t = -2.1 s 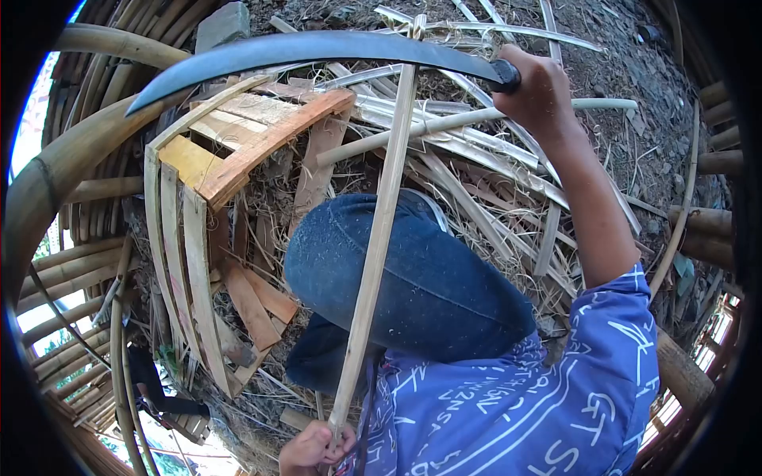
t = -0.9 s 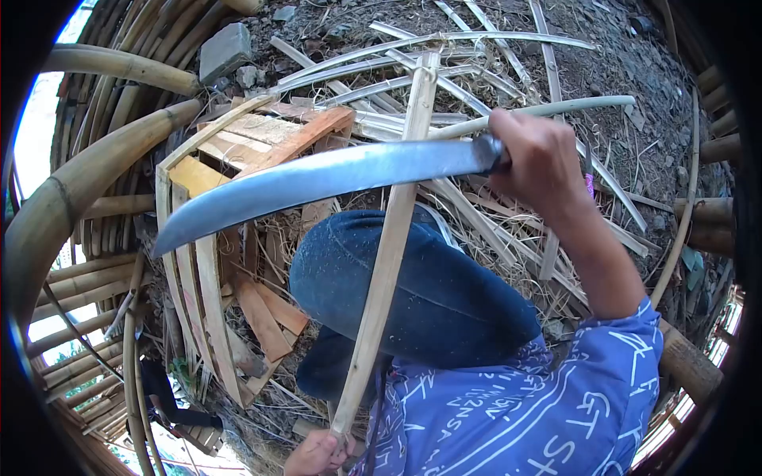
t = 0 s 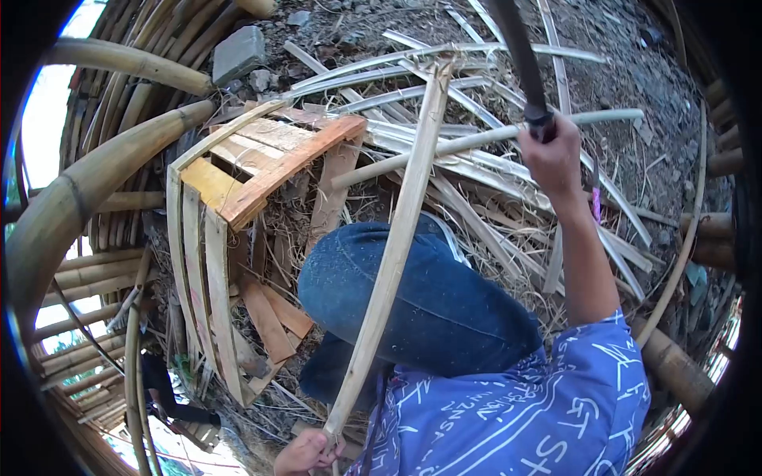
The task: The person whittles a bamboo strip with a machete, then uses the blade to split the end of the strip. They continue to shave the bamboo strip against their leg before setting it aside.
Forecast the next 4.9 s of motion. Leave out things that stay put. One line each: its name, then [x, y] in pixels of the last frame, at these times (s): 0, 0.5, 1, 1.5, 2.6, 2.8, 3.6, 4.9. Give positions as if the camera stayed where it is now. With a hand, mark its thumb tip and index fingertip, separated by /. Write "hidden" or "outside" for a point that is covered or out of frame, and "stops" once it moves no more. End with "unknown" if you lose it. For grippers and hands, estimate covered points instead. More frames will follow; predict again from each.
machete with dark handle: [522, 50] [346, 77] [454, 78] [333, 77] [299, 141] [374, 51] [274, 228] [421, 60]
long flat bamboo strip: [395, 252] [391, 264] [377, 256] [370, 249] [344, 256] [379, 265] [390, 260] [374, 268]
left hand: [326, 434]/[334, 450] [322, 429]/[332, 445] [307, 436]/[317, 452] [305, 432]/[318, 445] [308, 436]/[337, 448] [315, 440]/[341, 450] [312, 420]/[329, 425] [307, 431]/[315, 429]
right hand: [525, 128]/[530, 129] [501, 123]/[508, 122] [530, 130]/[530, 122] [479, 163]/[486, 154] [451, 126]/[450, 121] [468, 109]/[468, 103] [443, 228]/[445, 216] [491, 119]/[495, 117]

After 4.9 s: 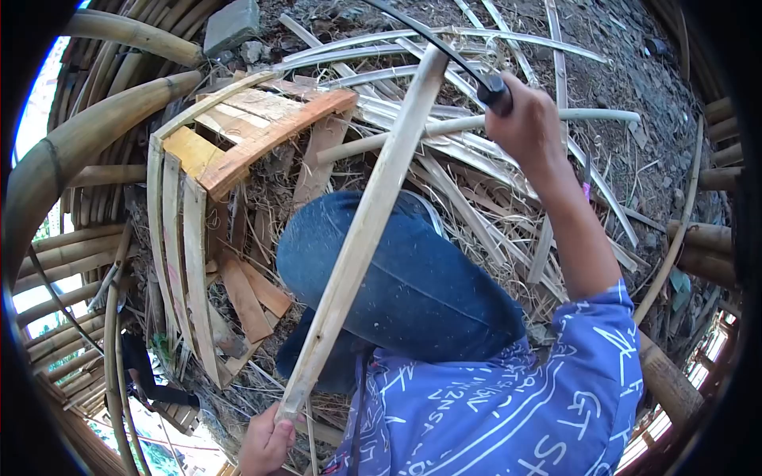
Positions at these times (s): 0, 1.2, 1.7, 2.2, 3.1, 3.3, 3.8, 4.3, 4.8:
machete with dark handle: [426, 32] [547, 44] [505, 38] [257, 173] [266, 167] [285, 148] [367, 83] [330, 110] [413, 78]
long flat bamboo strip: [361, 244] [356, 242] [310, 286] [315, 271] [333, 257] [334, 258] [334, 255] [339, 255] [342, 247]
left hand: [287, 417]/[296, 415] [290, 348]/[289, 352] [279, 330]/[267, 338] [319, 292]/[298, 312] [339, 274]/[319, 301] [339, 277]/[318, 305] [338, 274]/[315, 302] [337, 282]/[314, 307] [326, 294]/[306, 320]
right hand: [494, 99]/[498, 97] [492, 160]/[501, 161] [467, 177]/[484, 183] [414, 229]/[417, 215] [422, 210]/[422, 192] [432, 184]/[433, 171] [454, 146]/[457, 136] [464, 145]/[466, 143] [490, 139]/[493, 134]

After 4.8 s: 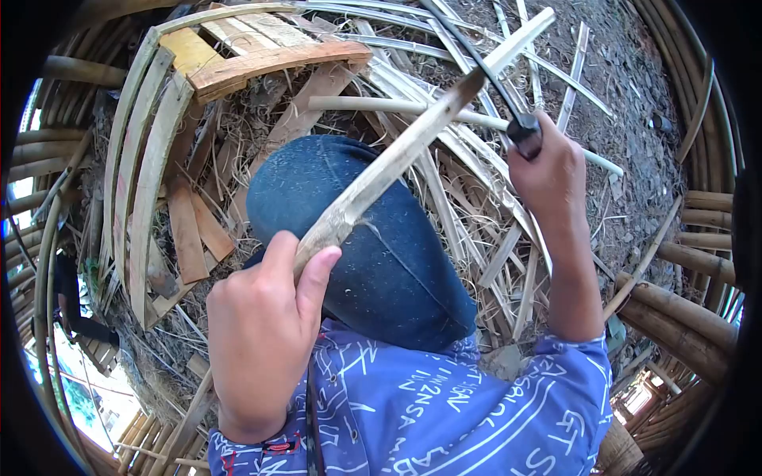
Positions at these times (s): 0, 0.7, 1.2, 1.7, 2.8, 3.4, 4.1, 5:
machete with dark handle: [474, 54] [325, 110] [453, 53] [249, 178] [265, 119] [287, 123] [352, 56] [318, 60]
long flat bamboo strip: [363, 193] [345, 204] [342, 206] [338, 238] [350, 211] [343, 207] [353, 193] [350, 188]
left hand: [329, 246]/[291, 274] [291, 293]/[259, 317] [284, 288]/[260, 312] [320, 255]/[284, 295] [324, 241]/[297, 284] [322, 238]/[296, 280] [318, 242]/[295, 282] [315, 245]/[299, 283]
right hand: [524, 139]/[529, 135] [491, 171]/[500, 160] [498, 129]/[502, 128] [429, 232]/[441, 214] [441, 187]/[452, 168] [468, 165]/[479, 143] [482, 158]/[483, 145] [467, 167]/[476, 163]

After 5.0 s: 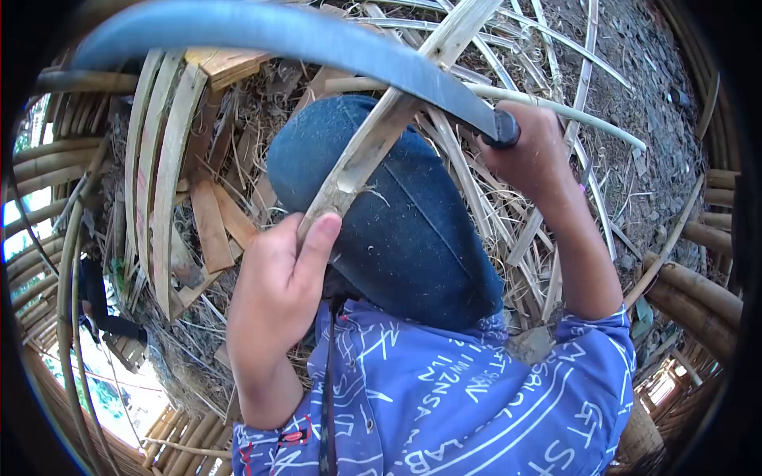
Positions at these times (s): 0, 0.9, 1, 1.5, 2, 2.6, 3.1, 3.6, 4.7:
machete with dark handle: [321, 39] [291, 88] outside [304, 81] [456, 15] [513, 19] outside [294, 65] outside
long flat bamboo strip: [361, 158] [359, 159] [363, 147] [356, 154] [360, 139] [346, 142] [352, 139] [371, 148] [325, 142]
left hand: [325, 217]/[313, 259] [313, 221]/[306, 268] [315, 221]/[308, 268] [303, 238]/[301, 281] [295, 245]/[295, 284] [270, 273]/[273, 303] [293, 285]/[286, 271] [299, 278]/[262, 290] [268, 291]/[240, 301]
right hand: [485, 136]/[494, 131] [471, 155]/[481, 147] [497, 116]/[504, 112] [474, 144]/[483, 141] [503, 111]/[506, 113] [519, 100]/[519, 98] [517, 154]/[525, 141] [497, 150]/[511, 130] [488, 114]/[497, 109]

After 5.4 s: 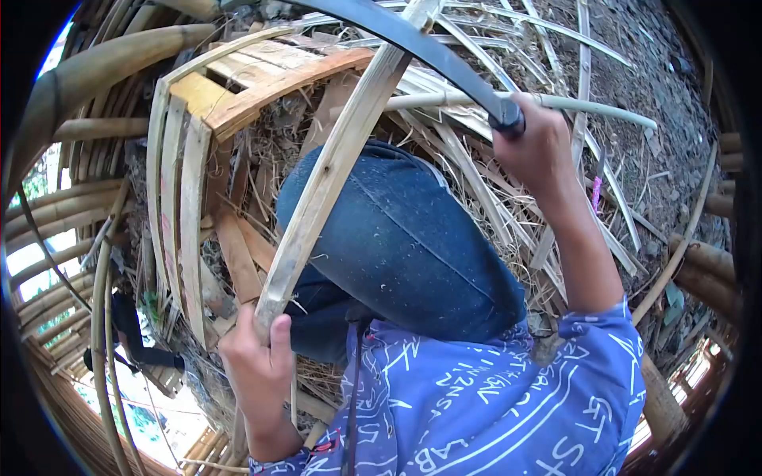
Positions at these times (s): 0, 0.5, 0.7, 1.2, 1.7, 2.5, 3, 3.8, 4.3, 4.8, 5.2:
machete with dark handle: [399, 33] [451, 35] [391, 38] [420, 19] [418, 19] [621, 33] outside [649, 46] [650, 76] hidden outside
long flat bamboo strip: [324, 184] [331, 183] [329, 184] [328, 185] [327, 176] [374, 188] [362, 211] [248, 272] [243, 279] [237, 277] [250, 246]
left hand: [280, 309]/[266, 316] [293, 309]/[270, 313] [287, 314]/[268, 316] [291, 335]/[269, 335] [291, 333]/[261, 331] [288, 349]/[257, 357] [293, 350]/[264, 359] [255, 347]/[248, 360] [250, 329]/[246, 332] [246, 295]/[226, 294] [271, 269]/[233, 270]
right hand: [502, 122]/[504, 115] [518, 101]/[522, 100] [526, 104]/[530, 104] [528, 94]/[535, 92] [529, 111]/[527, 99] [549, 85]/[544, 55] [495, 93]/[503, 84] [593, 58]/[585, 41] [592, 71]/[589, 60] [364, 102]/[379, 28] [343, 182]/[318, 67]

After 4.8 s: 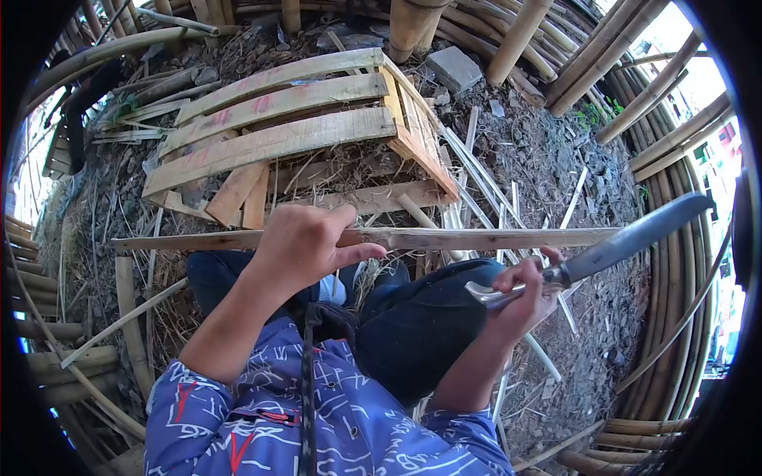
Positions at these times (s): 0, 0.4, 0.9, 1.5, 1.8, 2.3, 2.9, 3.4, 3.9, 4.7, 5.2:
machete with dark handle: [607, 252] [604, 243] [579, 246] [574, 250] [576, 252] [575, 275] [573, 292] [574, 290] [570, 286] stops
long flat bamboo strip: [381, 238] [420, 240] [424, 230] [398, 216] [392, 218] [374, 140] [417, 141] [447, 167] [431, 159] [476, 183] [434, 182]
left hand: [381, 254]/[336, 229] [427, 263]/[393, 234] [393, 254]/[406, 211] [261, 226]/[259, 191] [245, 212]/[247, 191] [230, 211]/[246, 163] [308, 257]/[327, 214] [428, 409]/[487, 366] [456, 417]/[535, 355] [268, 424]/[492, 385] [350, 175]/[350, 129]
right hand: [532, 260]/[551, 246] [501, 271]/[527, 231] [532, 268]/[536, 225] [538, 263]/[540, 224] [547, 262]/[546, 228] [565, 283]/[562, 251] [568, 289]/[567, 260] [564, 281]/[566, 255] stops

